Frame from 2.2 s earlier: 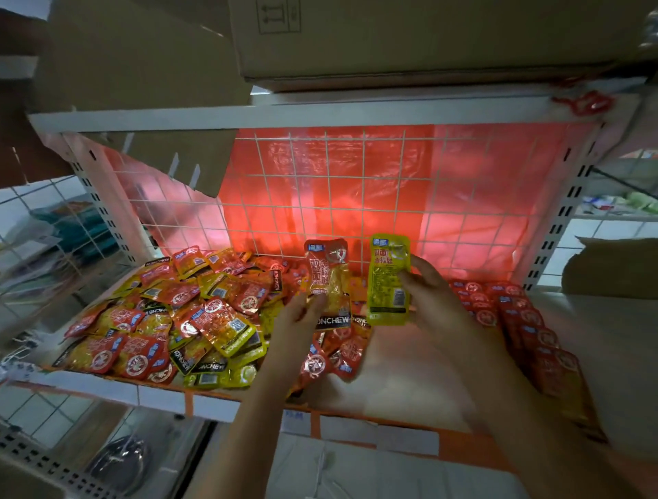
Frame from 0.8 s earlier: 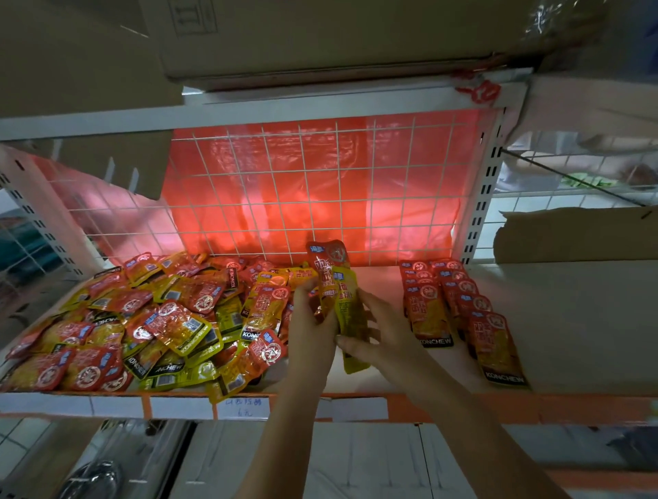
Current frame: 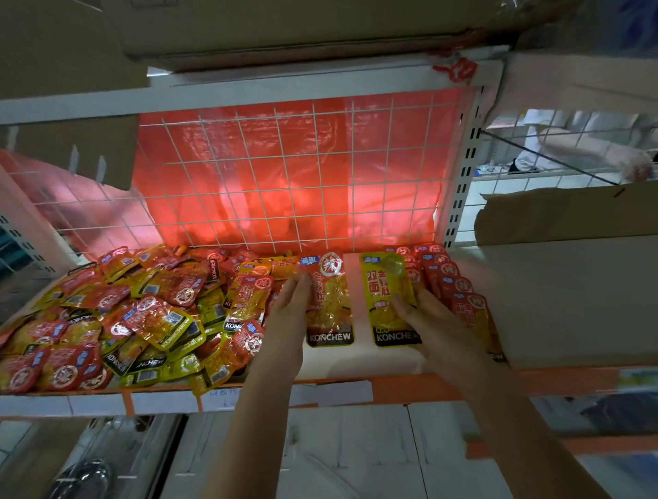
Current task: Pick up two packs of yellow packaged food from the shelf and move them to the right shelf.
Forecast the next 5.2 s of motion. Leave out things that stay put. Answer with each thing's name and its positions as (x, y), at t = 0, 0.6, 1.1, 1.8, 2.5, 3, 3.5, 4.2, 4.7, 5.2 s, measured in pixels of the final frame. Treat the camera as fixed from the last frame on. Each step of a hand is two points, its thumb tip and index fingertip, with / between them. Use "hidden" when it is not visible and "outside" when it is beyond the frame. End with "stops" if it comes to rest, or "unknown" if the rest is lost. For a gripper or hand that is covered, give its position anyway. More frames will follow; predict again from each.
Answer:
red and orange snack packet: (328, 298) (369, 314) (416, 324) (415, 315) (417, 315) (417, 328) hidden hidden hidden hidden
yellow snack packet: (390, 298) (420, 316) (481, 327) (508, 322) (494, 316) (527, 305) outside outside outside outside
left hand: (309, 272)/(317, 274) (357, 283)/(359, 280) (404, 300)/(403, 300) (401, 287)/(397, 287) (408, 285)/(392, 285) (460, 269)/(454, 256) outside outside outside outside
right hand: (389, 293)/(381, 280) (422, 320)/(414, 316) (482, 330)/(472, 327) (506, 321)/(501, 331) (493, 315)/(492, 322) (527, 307)/(524, 314) outside outside outside outside

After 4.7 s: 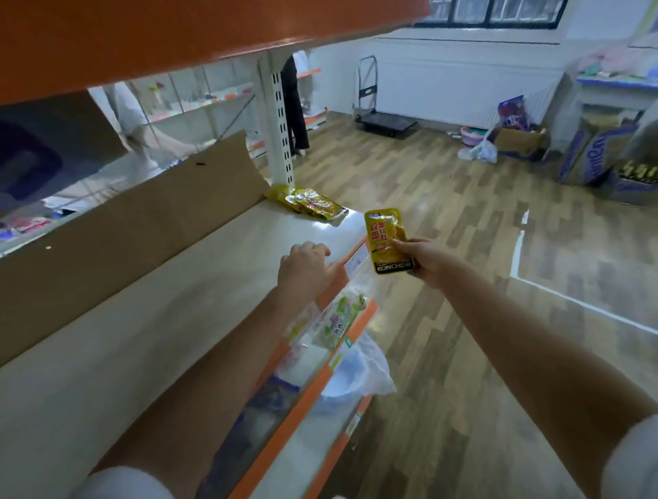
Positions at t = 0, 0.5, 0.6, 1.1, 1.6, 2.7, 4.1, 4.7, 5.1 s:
yellow snack packet: (388, 241) (351, 202) (342, 203) (334, 209) (334, 209) hidden hidden hidden hidden
left hand: (334, 258)/(326, 249) (318, 218)/(309, 217) (315, 216)/(304, 216) (314, 218)/(302, 219) (316, 216)/(305, 217) (125, 395)/(71, 402) unknown
right hand: (388, 241)/(391, 241) (352, 205)/(358, 202) (343, 206)/(351, 202) (334, 206)/(338, 210) (332, 204)/(352, 204) (139, 376)/(108, 361) unknown

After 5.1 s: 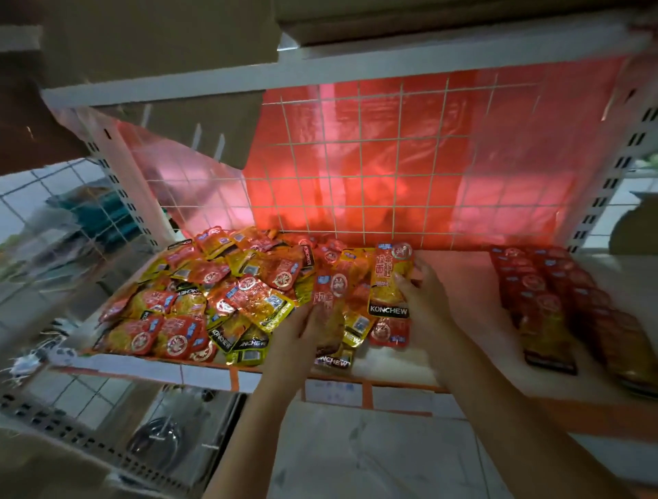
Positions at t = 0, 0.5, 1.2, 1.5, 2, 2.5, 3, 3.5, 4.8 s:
red and orange snack packet: (328, 307) (361, 325) (437, 324) (468, 327) (472, 330) (480, 333) (474, 302) (474, 273) (481, 262)
red and orange snack packet: (391, 280) (416, 315) (531, 332) (573, 341) (568, 348) (570, 348) (587, 336) stops
left hand: (319, 304)/(331, 319) (351, 295)/(359, 298) (437, 296)/(442, 297) (469, 293)/(471, 301) (467, 297)/(471, 302) (473, 299)/(478, 298) (464, 276)/(463, 277) (457, 258)/(462, 253) (387, 301)/(348, 300)
right hand: (394, 275)/(402, 255) (414, 347)/(409, 330) (540, 360)/(534, 351) (583, 372)/(581, 378) (580, 374)/(592, 395) (573, 371)/(596, 379) (603, 319)/(614, 321) (566, 258)/(554, 240) (400, 294)/(408, 281)

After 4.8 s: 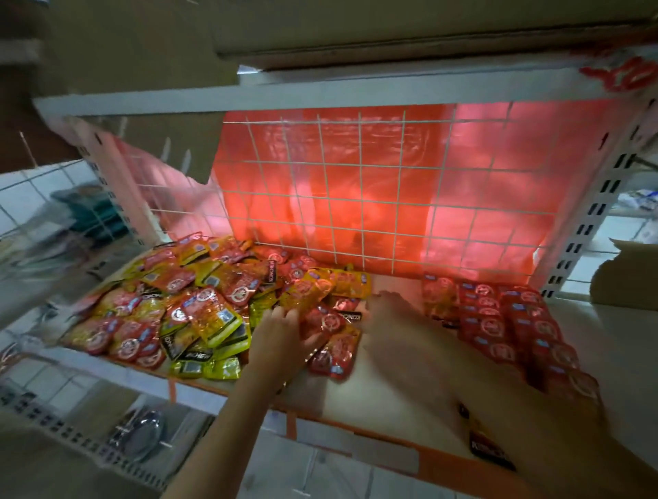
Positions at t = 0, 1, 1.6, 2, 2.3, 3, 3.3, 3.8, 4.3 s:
red and orange snack packet: (317, 327) (295, 327) (296, 324) (316, 335) (324, 335) (353, 349) (367, 352) (397, 344) (434, 313)
red and orange snack packet: (342, 345) (345, 333) (370, 322) (391, 341) (397, 336) (414, 370) (427, 365) (463, 371) (507, 387)
left hand: (329, 329)/(298, 323) (299, 312)/(293, 319) (301, 322)/(314, 318) (322, 336)/(328, 322) (313, 311)/(330, 315) (342, 308)/(352, 314) (358, 314)/(362, 327) (388, 309)/(390, 317) (428, 289)/(423, 293)
right hand: (350, 323)/(365, 308) (344, 334)/(350, 320) (386, 329)/(384, 313) (412, 320)/(403, 326) (395, 339)/(397, 323) (410, 376)/(407, 374) (434, 374)/(419, 379) (467, 375)/(454, 376) (512, 387)/(496, 383)

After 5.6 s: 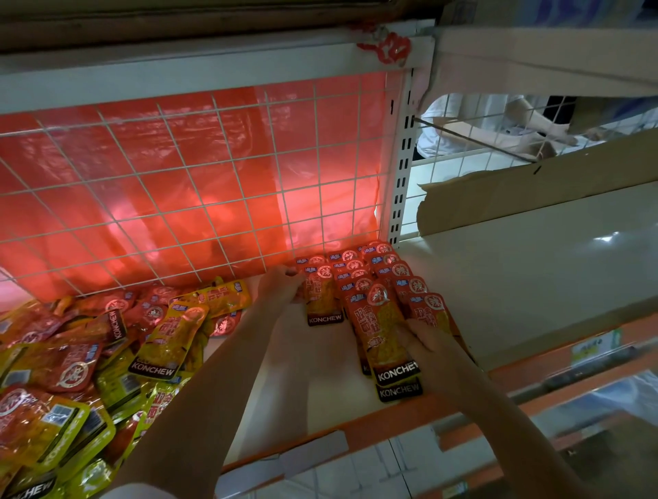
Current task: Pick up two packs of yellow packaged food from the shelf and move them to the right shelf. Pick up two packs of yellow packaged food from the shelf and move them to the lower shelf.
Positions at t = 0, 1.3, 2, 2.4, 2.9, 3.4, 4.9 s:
red and orange snack packet: (381, 334) (325, 303) (320, 305) (322, 307) hidden hidden hidden
yellow snack packet: (168, 341) (168, 341) (168, 341) (168, 341) (168, 341) (159, 339) (201, 389)
yellow snack packet: (217, 298) (217, 298) (217, 298) (217, 298) (217, 298) (216, 299) (276, 345)
left hand: (304, 275)/(305, 281) (291, 298)/(286, 297) (307, 300)/(301, 304) (292, 306)/(288, 306) (192, 318)/(146, 327) (184, 313)/(152, 336) (195, 342)/(207, 339)
right hand: (392, 325)/(384, 342) (339, 288)/(342, 281) (343, 284)/(338, 276) (326, 278)/(320, 269) (231, 308)/(227, 290) (226, 305)/(233, 280) (269, 351)/(265, 336)

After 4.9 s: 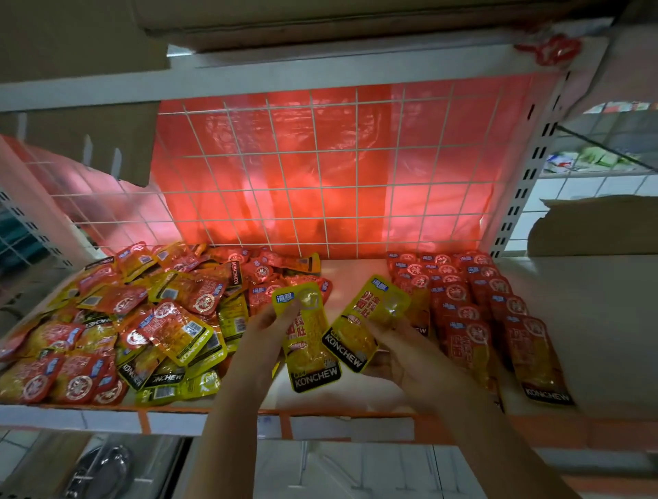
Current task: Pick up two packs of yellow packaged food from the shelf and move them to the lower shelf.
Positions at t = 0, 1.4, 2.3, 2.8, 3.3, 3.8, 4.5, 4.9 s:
yellow snack packet: (305, 337) (400, 352) hidden outside outside outside outside outside
yellow snack packet: (366, 322) (467, 382) hidden hidden hidden outside outside outside
left hand: (302, 300)/(310, 301) (405, 308)/(409, 312) outside outside outside outside outside outside
right hand: (359, 325)/(357, 312) (466, 397)/(452, 390) unknown

